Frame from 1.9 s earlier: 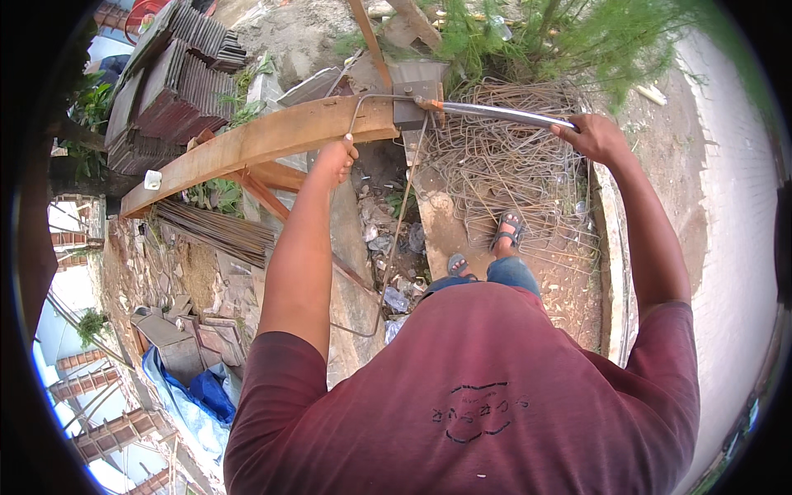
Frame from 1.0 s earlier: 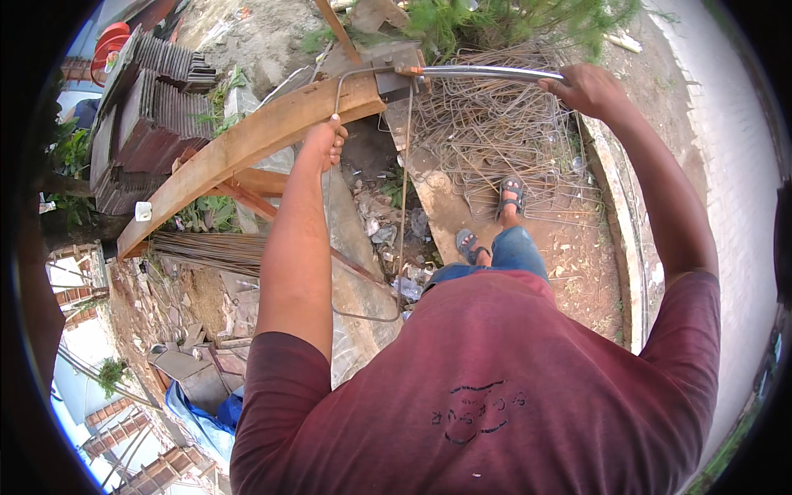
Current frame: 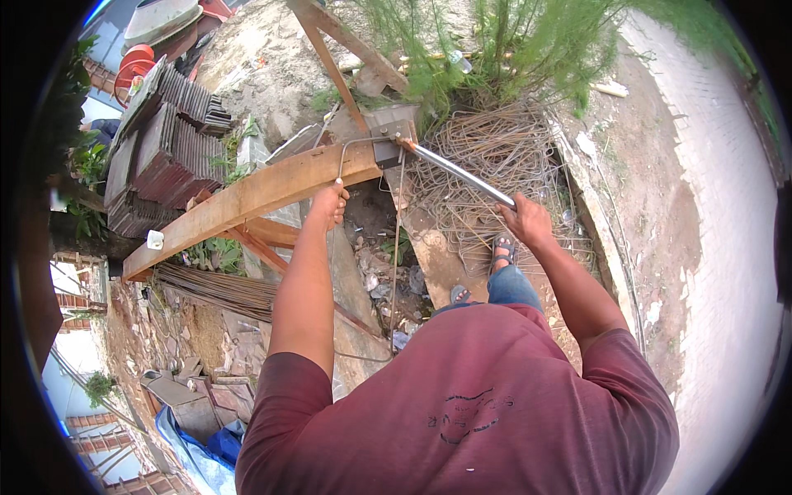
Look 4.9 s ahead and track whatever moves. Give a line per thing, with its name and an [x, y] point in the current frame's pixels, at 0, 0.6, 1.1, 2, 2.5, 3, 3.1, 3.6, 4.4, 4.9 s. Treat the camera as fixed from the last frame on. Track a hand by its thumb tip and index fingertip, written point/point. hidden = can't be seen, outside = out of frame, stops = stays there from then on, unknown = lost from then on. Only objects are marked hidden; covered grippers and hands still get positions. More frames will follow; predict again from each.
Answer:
silver rebar bending tool: [465, 176] [575, 267] [598, 345] [545, 218] [333, 192] [291, 172] [288, 171] [288, 168] [290, 170] [297, 171]
rectangular rebar stirrup: [365, 247] [414, 230] [494, 213] hidden hidden hidden hidden hidden hidden hidden
long thin rebar rod: hidden hidden hidden hidden hidden hidden hidden [237, 315] [233, 305] [268, 310]
left hand: [339, 179]/[345, 197] [425, 238]/[419, 255] [485, 219]/[474, 227] [385, 397]/[386, 404] [419, 345]/[421, 350] [348, 304]/[352, 307] [344, 300]/[348, 303] [282, 324]/[286, 329] [295, 320]/[298, 322] [347, 322]/[353, 319]
right hand: [502, 207]/[520, 208] [581, 287]/[586, 291] [603, 362]/[608, 371] [572, 234]/[577, 230] [380, 179]/[378, 164] [304, 178]/[302, 159] [302, 179]/[302, 160] [298, 183]/[298, 160] [297, 185]/[301, 160] [307, 183]/[311, 162]

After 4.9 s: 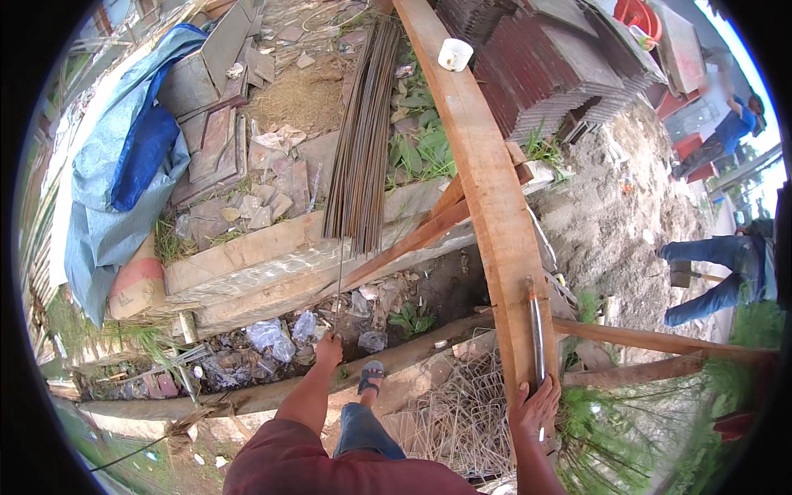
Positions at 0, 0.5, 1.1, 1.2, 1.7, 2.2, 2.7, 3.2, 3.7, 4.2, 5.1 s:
silver rebar bending tool: [540, 359] [536, 351] [493, 431] [465, 468] outside outside outside outside outside outside outside
long thin rebar rod: [343, 217] [319, 257] [395, 388] [415, 424] [376, 483] outside outside outside outside outside outside
left hand: [339, 339]/[341, 343] [312, 372]/[313, 376] [330, 468]/[329, 470] [343, 483]/[343, 488] outside outside outside outside outside outside outside
right hand: [525, 383]/[545, 377] [526, 373]/[541, 369] [488, 452]/[487, 451] [461, 489]/[460, 487] outside outside outside outside outside outside outside

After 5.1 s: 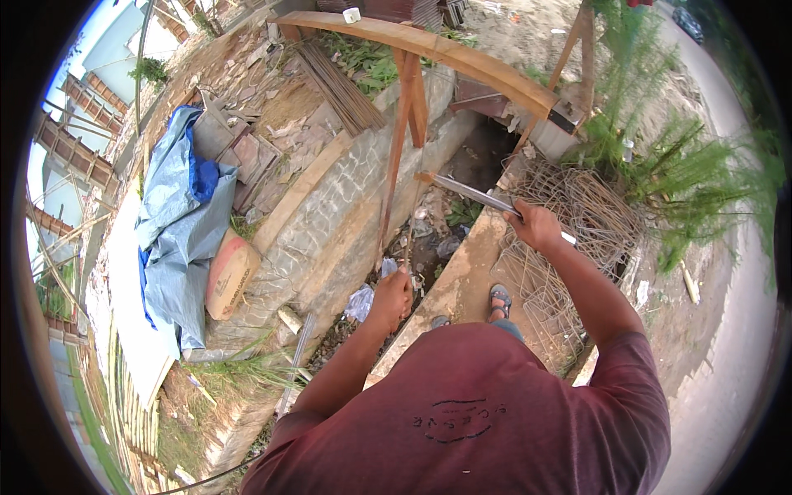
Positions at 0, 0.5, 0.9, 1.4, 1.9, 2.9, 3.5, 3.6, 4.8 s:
silver rebar bending tool: [495, 203] [497, 202] [522, 214] [511, 224] [515, 226] [508, 233] [512, 220] [511, 211] [491, 233]
long thin rebar rod: [412, 229] [413, 229] [432, 235] [432, 235] [432, 236] [429, 233] [427, 235] [427, 234] [413, 233]
left hand: [404, 268]/[406, 288] [412, 270]/[418, 284] [430, 273]/[434, 286] [430, 272]/[436, 284] [431, 263]/[434, 273] [430, 260]/[435, 273] [420, 271]/[427, 284] [419, 273]/[426, 286] [403, 275]/[406, 280]
right hand: [507, 216]/[519, 213] [512, 215]/[525, 212] [534, 224]/[548, 219] [521, 243]/[535, 242] [524, 238]/[538, 235] [520, 252]/[532, 249] [521, 230]/[534, 228] [521, 225]/[533, 223] [495, 241]/[509, 241]

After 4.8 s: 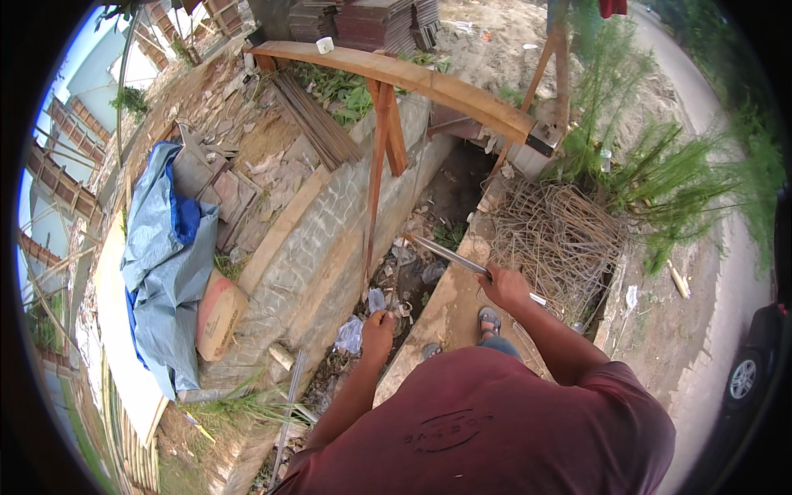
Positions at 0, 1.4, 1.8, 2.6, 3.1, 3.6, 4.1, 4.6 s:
silver rebar bending tool: [475, 267] [480, 192] [479, 204] [482, 208] [486, 209] [496, 195] [486, 212] [481, 214]
long thin rebar rod: [397, 272] [392, 289] [393, 287] [396, 284] [400, 279] [395, 293] [396, 294] [396, 283]
left hand: [391, 315]/[394, 319] [381, 362]/[382, 364] [384, 360]/[385, 363] [385, 317]/[392, 329] [391, 317]/[396, 332] [375, 367]/[380, 371] [379, 368]/[384, 372] [387, 311]/[395, 316]
right hand: [480, 275]/[494, 273] [486, 200]/[498, 195] [485, 213]/[497, 210] [485, 215]/[499, 216] [487, 219]/[501, 220] [498, 203]/[512, 204] [490, 223]/[504, 223] [495, 238]/[506, 243]

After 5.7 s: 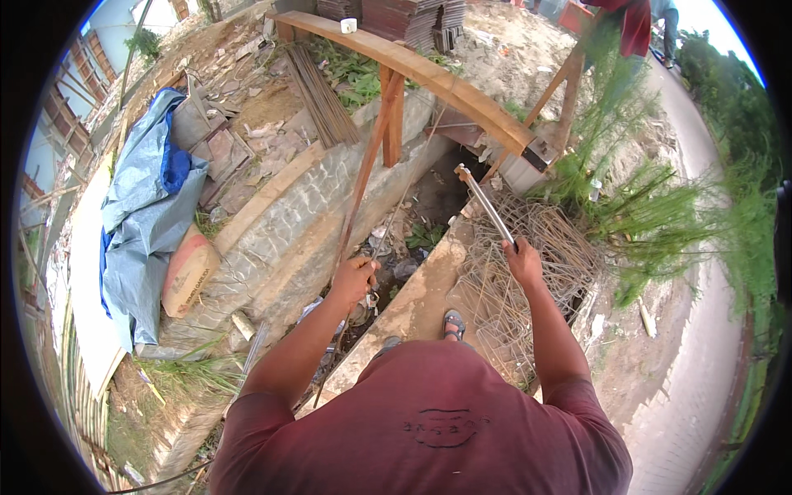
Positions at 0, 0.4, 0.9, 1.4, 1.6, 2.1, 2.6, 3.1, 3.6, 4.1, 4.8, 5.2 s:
silver rebar bending tool: [496, 220] [486, 175] [462, 182] [486, 191] [472, 202] [481, 180] [491, 185] [561, 144] [509, 197] [604, 228] [625, 258] [629, 276]
long thin rebar rod: [377, 247] [376, 270] [362, 276] [374, 275] [375, 280] [373, 276] [381, 271] [432, 205] [467, 128] [522, 149] [550, 183] [560, 198]
left hand: [373, 264]/[379, 270] [341, 347]/[347, 350] [340, 357]/[347, 359] [346, 345]/[344, 342] [354, 344]/[353, 341] [352, 346]/[351, 342] [350, 346]/[354, 348] [365, 293]/[368, 304] [465, 177]/[470, 189] [518, 128]/[520, 134] [559, 189]/[561, 195] [574, 206]/[574, 213]
right hand: [506, 242]/[515, 251] [493, 185]/[505, 190] [470, 193]/[480, 198] [486, 195]/[500, 199] [472, 205]/[485, 210] [477, 187]/[490, 189] [492, 192]/[505, 195] [564, 168]/[573, 173] [495, 210]/[492, 213] [590, 242]/[592, 247] [621, 273]/[627, 279] [620, 290]/[626, 295]

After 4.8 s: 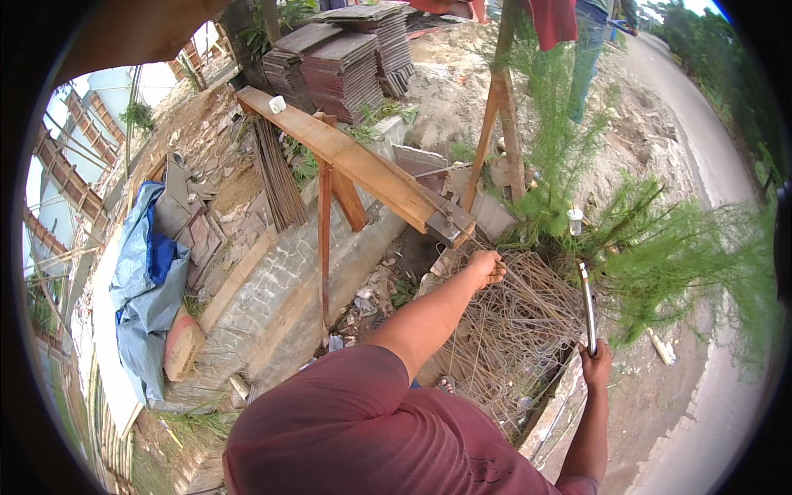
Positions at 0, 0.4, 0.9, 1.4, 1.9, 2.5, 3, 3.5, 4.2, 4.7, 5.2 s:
silver rebar bending tool: [590, 328] [602, 345] [594, 328] [580, 326] [589, 314] [540, 237] [531, 229] [530, 233] [521, 256] [528, 243] [531, 242]
long thin rebar rod: [485, 249] [498, 266] [488, 252] [486, 252] [487, 254] [495, 266] [495, 266] [493, 270] [470, 277] [470, 281] [479, 297]
left hand: [498, 254]/[501, 261] [516, 274]/[519, 280] [500, 257]/[504, 264] [490, 252]/[494, 260] [488, 251]/[492, 260] [497, 260]/[502, 267] [497, 263]/[504, 274] [494, 262]/[500, 273] [469, 254]/[468, 263] [471, 266]/[466, 274] [494, 454]/[492, 464]
right hand: [583, 349]/[593, 355] [589, 364]/[597, 369] [583, 353]/[592, 357] [572, 354]/[581, 360] [584, 341]/[593, 345] [552, 245]/[559, 238] [543, 227]/[547, 220] [539, 229]/[543, 224] [542, 267]/[546, 265] [556, 248]/[557, 247] [560, 253]/[561, 249]

